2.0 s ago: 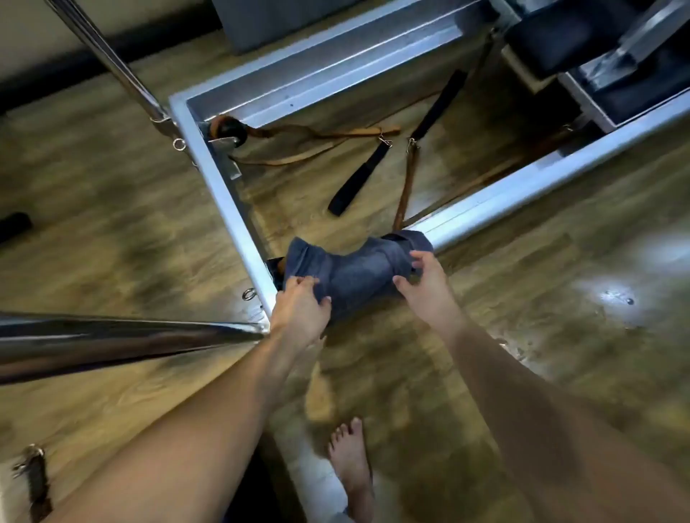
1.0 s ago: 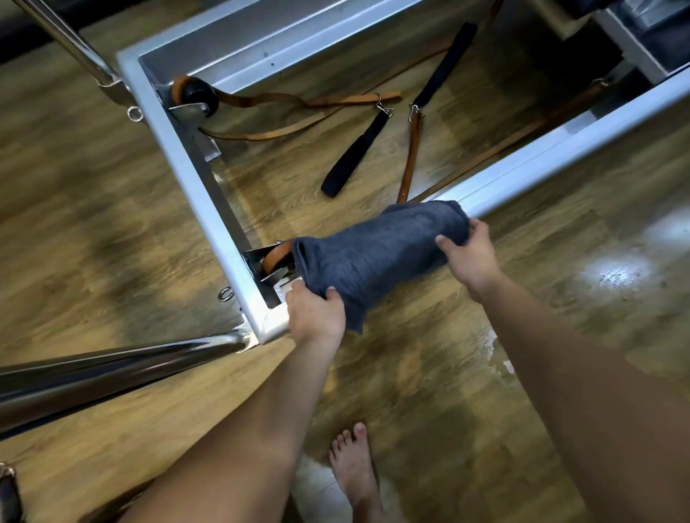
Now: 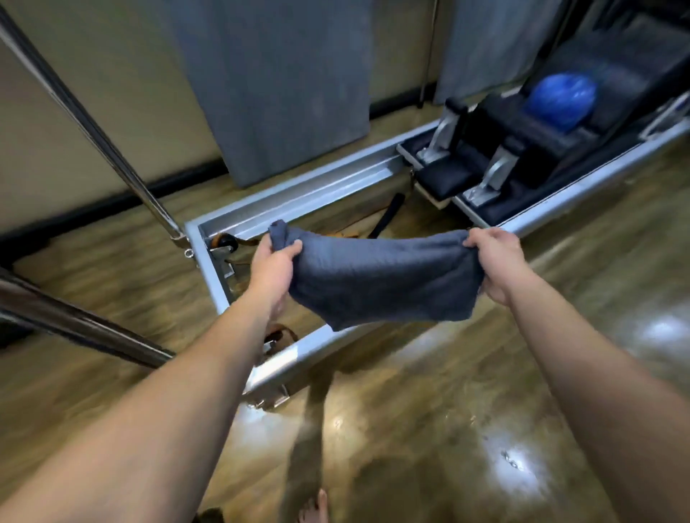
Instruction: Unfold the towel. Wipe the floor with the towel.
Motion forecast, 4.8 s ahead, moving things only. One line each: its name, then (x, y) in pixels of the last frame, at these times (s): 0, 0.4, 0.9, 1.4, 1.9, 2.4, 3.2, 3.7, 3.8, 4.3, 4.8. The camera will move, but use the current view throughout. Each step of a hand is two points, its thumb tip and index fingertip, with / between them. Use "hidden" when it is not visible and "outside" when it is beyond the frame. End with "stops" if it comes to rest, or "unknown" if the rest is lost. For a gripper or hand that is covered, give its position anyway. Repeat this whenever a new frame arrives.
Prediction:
dark blue-gray towel: (379, 277) outside hidden hidden hidden hidden hidden hidden hidden hidden outside

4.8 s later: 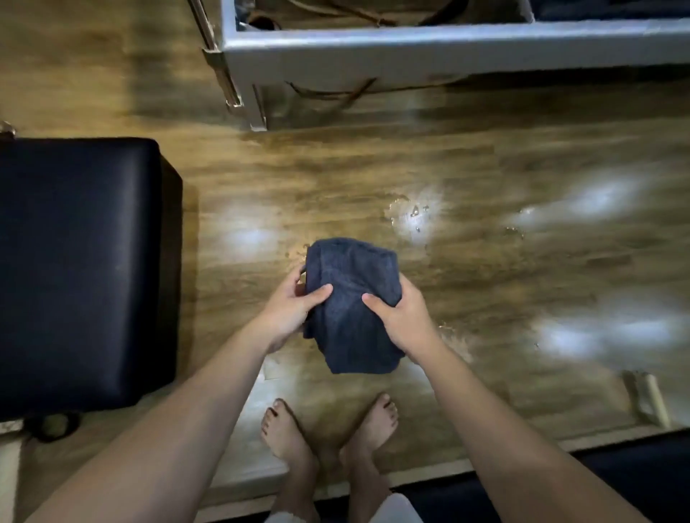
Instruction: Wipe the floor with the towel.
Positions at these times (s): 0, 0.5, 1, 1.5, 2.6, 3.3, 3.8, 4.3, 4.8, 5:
dark blue-gray towel: (354, 305) (322, 309) (310, 351) (343, 347) (344, 344) (300, 279) (302, 346) (300, 285) (313, 277) (325, 236)
left hand: (332, 285)/(319, 264) (297, 319)/(308, 314) (279, 317)/(274, 302) (289, 319)/(284, 306) (291, 318)/(288, 306) (261, 301)/(258, 294) (263, 305)/(264, 294) (264, 295)/(258, 288) (272, 266)/(272, 261) (279, 259)/(280, 255)
right hand: (366, 296)/(371, 276) (329, 338)/(322, 309) (308, 371)/(295, 342) (352, 356)/(335, 339) (348, 364)/(334, 342) (288, 296)/(289, 275) (305, 352)/(291, 349) (294, 301)/(290, 282) (312, 285)/(305, 270) (317, 239)/(319, 223)

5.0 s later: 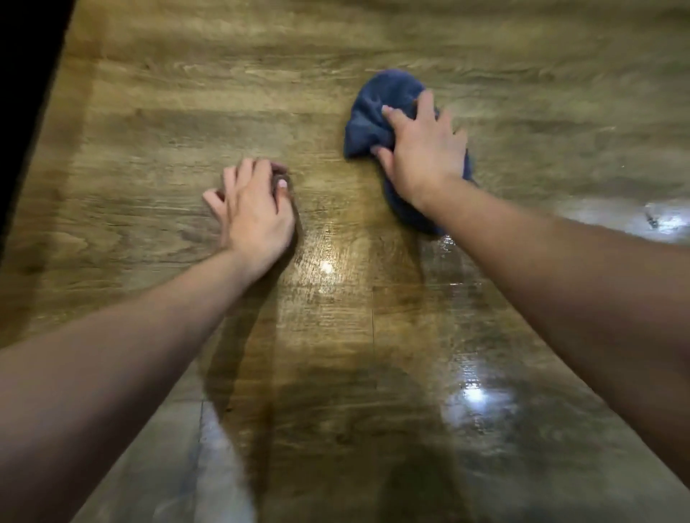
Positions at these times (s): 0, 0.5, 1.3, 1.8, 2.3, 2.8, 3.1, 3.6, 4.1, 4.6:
dark blue-gray towel: (399, 142) (344, 321) (341, 264) (332, 97) (284, 279) (330, 174) (413, 391) (562, 250) (468, 368) (489, 340)
left hand: (277, 181)/(281, 173) (271, 164)/(264, 147) (256, 159)/(269, 146) (260, 135)/(246, 124) (207, 169)/(203, 153) (216, 159)/(209, 147) (357, 219)/(361, 188) (381, 253)/(368, 217) (387, 295)/(387, 240) (387, 287)/(387, 244)
right hand: (378, 146)/(389, 107) (357, 338)/(322, 320) (345, 293)/(319, 255) (307, 112)/(315, 75) (275, 312)/(256, 268) (309, 195)/(302, 146) (425, 399)/(386, 381) (540, 256)/(562, 214) (473, 404)/(449, 351) (477, 371)/(473, 320)

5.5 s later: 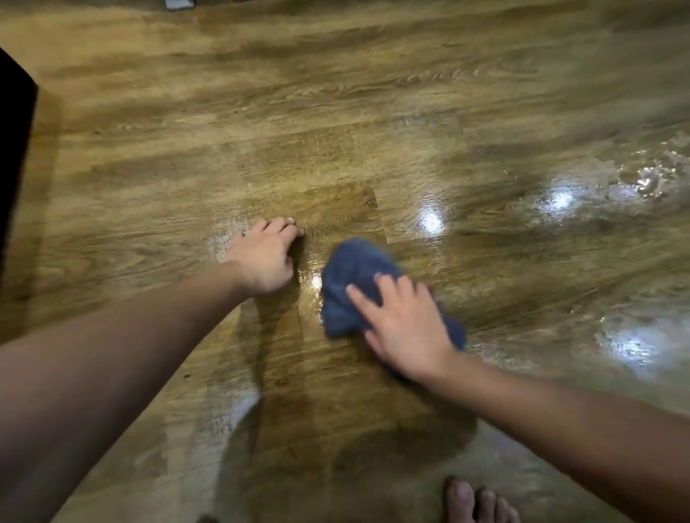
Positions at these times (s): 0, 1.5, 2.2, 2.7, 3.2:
dark blue-gray towel: (377, 300) (689, 359) (626, 400) (583, 423) (673, 347)
left hand: (287, 259)/(298, 230) (367, 369)/(389, 340) (446, 373)/(447, 328) (438, 364)/(449, 328) (334, 318)/(334, 285)
right hand: (370, 329)/(357, 286) (674, 346)/outside (618, 415)/(630, 373) (559, 443)/(576, 398) (662, 337)/outside

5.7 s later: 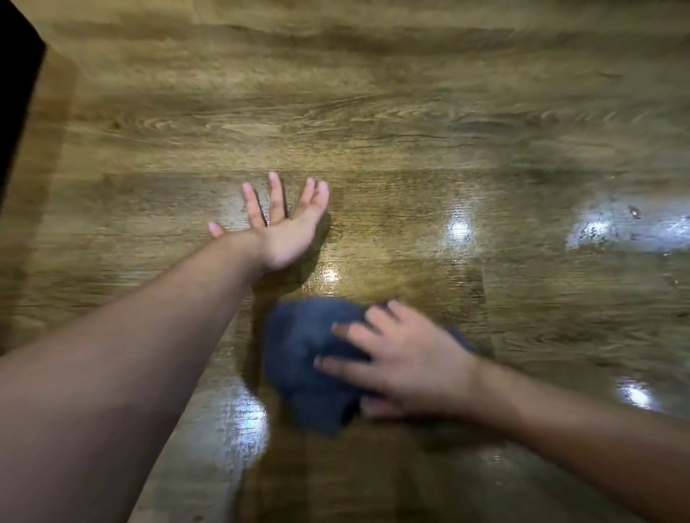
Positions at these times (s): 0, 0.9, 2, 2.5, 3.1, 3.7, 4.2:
dark blue-gray towel: (343, 359) (416, 276) (616, 264) outside outside outside outside
left hand: (324, 193)/(305, 179) (337, 246)/(312, 180) (415, 344)/(422, 302) (462, 426)/(497, 374) (523, 470)/(506, 411) outside/(427, 450) outside/(340, 491)
right hand: (360, 412)/(322, 366) (430, 304)/(410, 259) (604, 272)/(616, 232) outside outside outside (685, 494)/outside

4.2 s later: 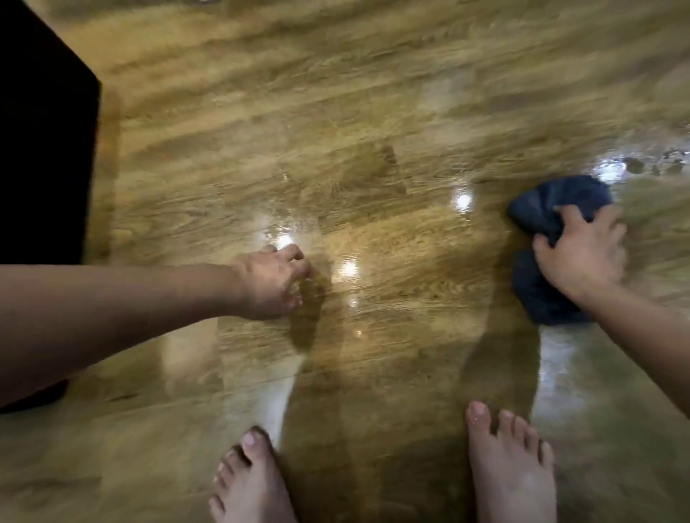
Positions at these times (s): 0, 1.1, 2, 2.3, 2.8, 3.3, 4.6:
dark blue-gray towel: (561, 243) (236, 284) (427, 224) (415, 221) (451, 51) (392, 60) (494, 60)
left hand: (304, 299)/(311, 271) (180, 221)/(189, 221) (373, 177)/(370, 159) (372, 115)/(358, 108) (371, 110)/(359, 93) (370, 109)/(348, 91) (370, 109)/(347, 99)
right hand: (542, 238)/(564, 214) (227, 310)/(213, 294) (428, 255)/(419, 222) (436, 245)/(413, 217) (441, 51)/(454, 34) (389, 69)/(384, 45) (482, 66)/(495, 40)

